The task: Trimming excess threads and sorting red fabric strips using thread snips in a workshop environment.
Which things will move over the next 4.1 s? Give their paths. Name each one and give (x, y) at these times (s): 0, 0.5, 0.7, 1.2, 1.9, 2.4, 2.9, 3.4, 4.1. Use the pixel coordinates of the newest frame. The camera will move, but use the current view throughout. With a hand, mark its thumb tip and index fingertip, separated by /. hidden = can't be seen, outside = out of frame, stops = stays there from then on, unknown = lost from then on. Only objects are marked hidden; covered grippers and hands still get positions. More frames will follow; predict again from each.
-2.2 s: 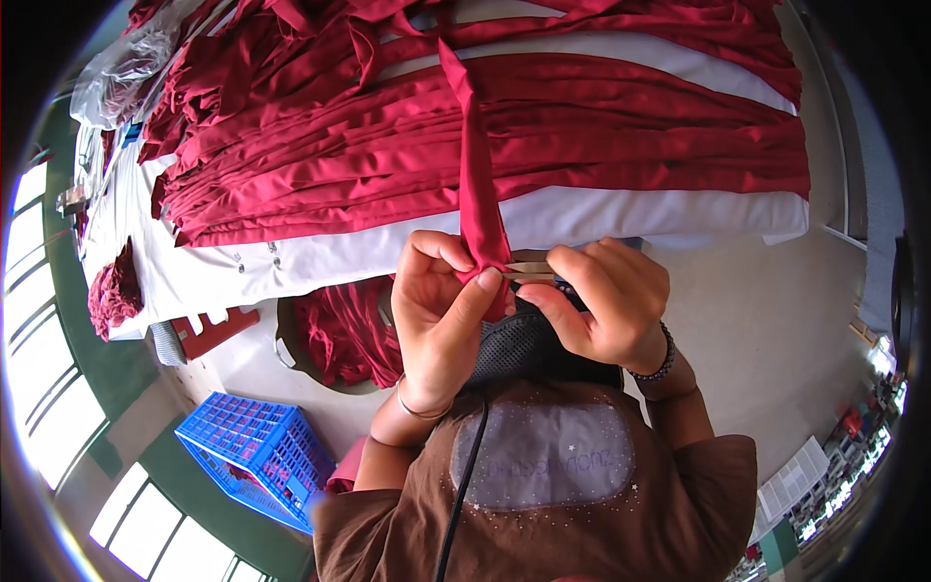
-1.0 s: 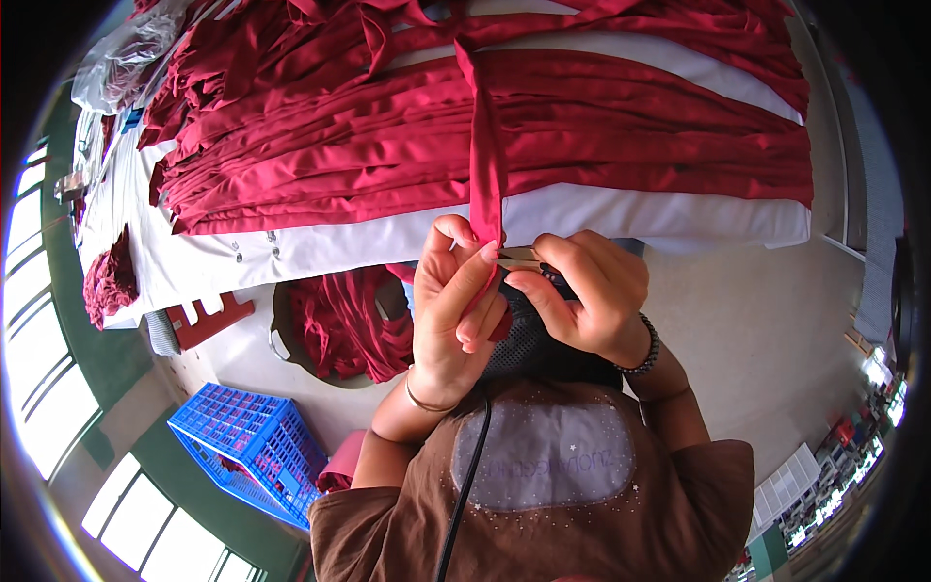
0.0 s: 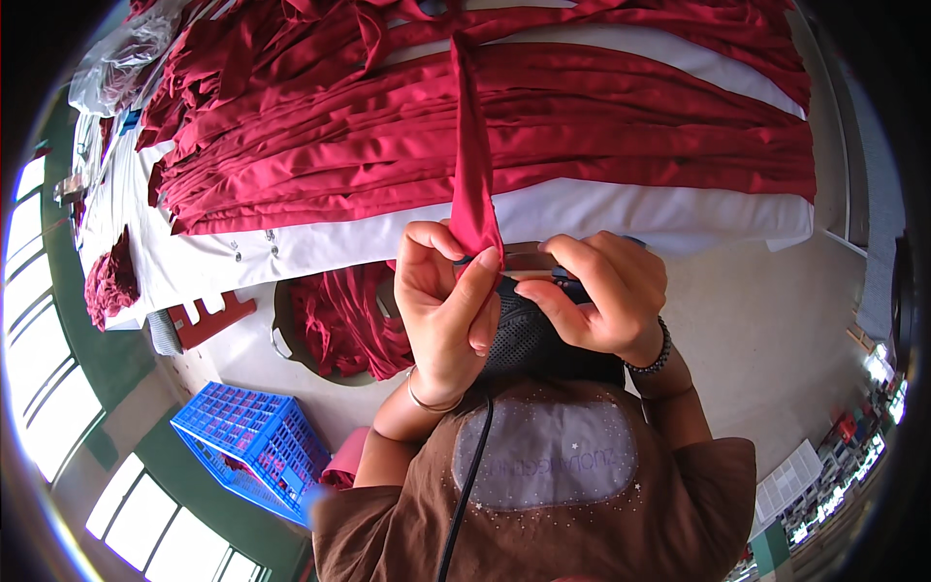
red fabric strip: (471, 160) (468, 160) (470, 159) (492, 164) (483, 169) (482, 172) (472, 158) stops
thread snips with blue handle: (547, 268) (541, 262) (540, 260) (569, 247) (577, 252) (562, 257) (557, 256) (539, 261) (530, 264)
left hand: (488, 257)/(449, 251) (487, 257)/(444, 250) (484, 258)/(445, 250) (518, 271)/(477, 209) (496, 243)/(509, 229) (501, 254)/(505, 235) (462, 220)/(475, 211) (462, 226)/(479, 203) (461, 229)/(474, 200)
right hand: (524, 276)/(556, 251) (526, 272)/(555, 250) (523, 269)/(553, 250) (516, 246)/(529, 235) (537, 294)/(571, 231) (532, 267)/(568, 237) (526, 267)/(551, 239) (514, 278)/(541, 256) (509, 271)/(527, 261)

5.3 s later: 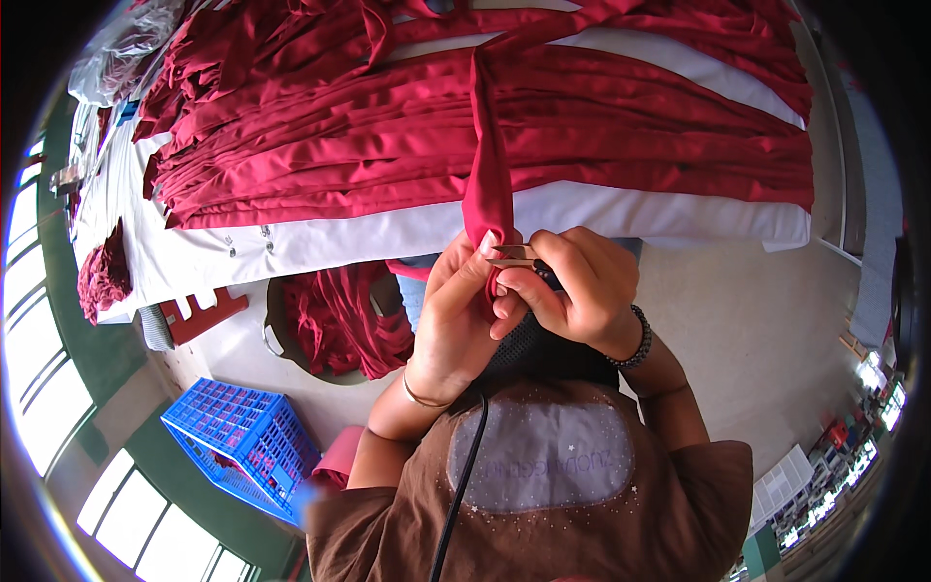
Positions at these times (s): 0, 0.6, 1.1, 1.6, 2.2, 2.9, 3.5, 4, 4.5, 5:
red fabric strip: (489, 167) (497, 176) (594, 140) (578, 62) (526, 66) (605, 92) (633, 163) (645, 177) (626, 178) (728, 192)
thread snips with blue handle: (527, 258) (541, 266) (763, 139) (761, 43) (654, 49) (726, 129) (829, 152) (863, 172) (835, 180) (644, 281)
left hand: (474, 239)/(501, 248) (482, 244)/(508, 257) (514, 273)/(482, 237) (433, 228)/(451, 226) (468, 196)/(487, 171) (479, 205)/(491, 222) (423, 287)/(444, 290) (394, 316)/(393, 296) (350, 274)/(326, 264) (503, 311)/(481, 236)
right hand: (501, 273)/(532, 245) (523, 274)/(548, 250) (671, 93)/(667, 82) outside (595, 25)/(609, 76) (656, 86)/(648, 110) (785, 101)/(779, 99) (835, 118)/(829, 121) (820, 143)/(816, 165) (573, 291)/(582, 241)

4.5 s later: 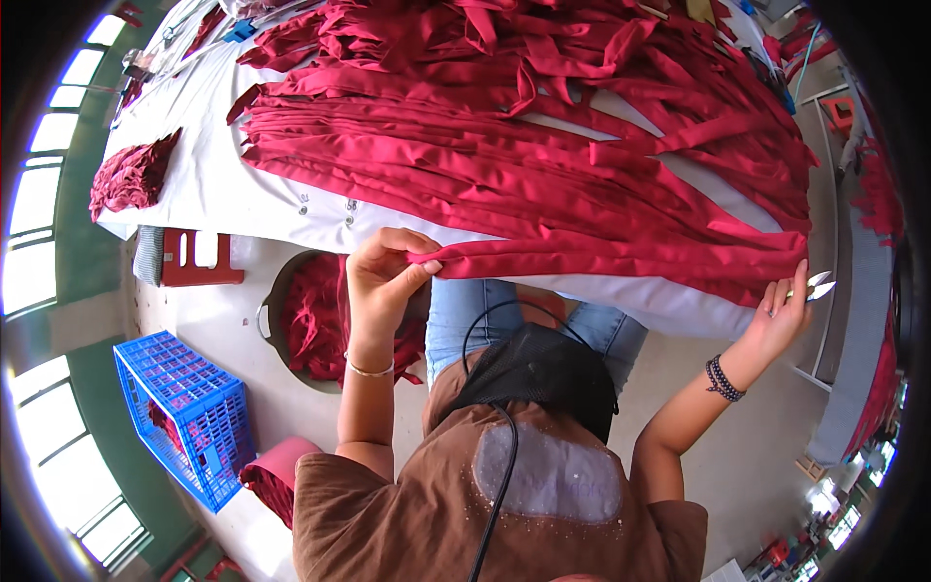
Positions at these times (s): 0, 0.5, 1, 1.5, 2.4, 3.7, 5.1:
red fabric strip: (669, 259) (734, 273) (742, 290) (729, 255) (722, 267) (724, 271) (684, 264)
thread snips with blue handle: (809, 290) (674, 322) (644, 345) (635, 316) (628, 310) (639, 308) (664, 351)
left hand: (440, 266)/(425, 249) (588, 316)/(593, 261) (598, 294)/(594, 297) (582, 267)/(595, 262) (586, 299)/(605, 288) (597, 299)/(605, 290) (620, 299)/(623, 277)
right hand: (802, 262)/(796, 278) (628, 320)/(642, 287) (607, 333)/(614, 320) (594, 299)/(599, 284) (640, 324)/(633, 296) (637, 317)/(640, 300) (650, 315)/(664, 313)

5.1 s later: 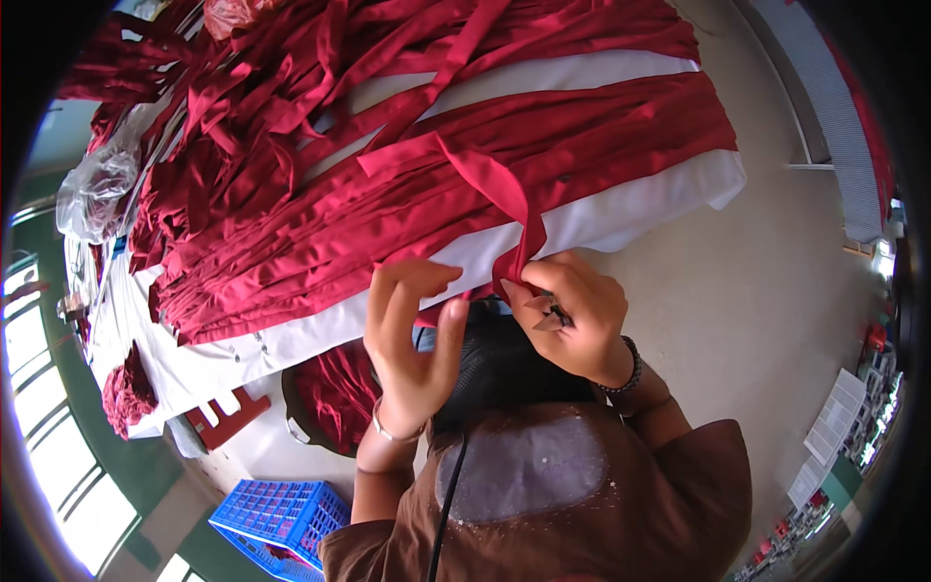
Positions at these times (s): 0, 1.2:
red fabric strip: (516, 204) (478, 208)
thread snips with blue handle: (551, 313) (533, 276)
left hand: (461, 298)/(450, 274) (496, 289)/(504, 265)
right hand: (514, 283)/(522, 275) (519, 283)/(546, 267)

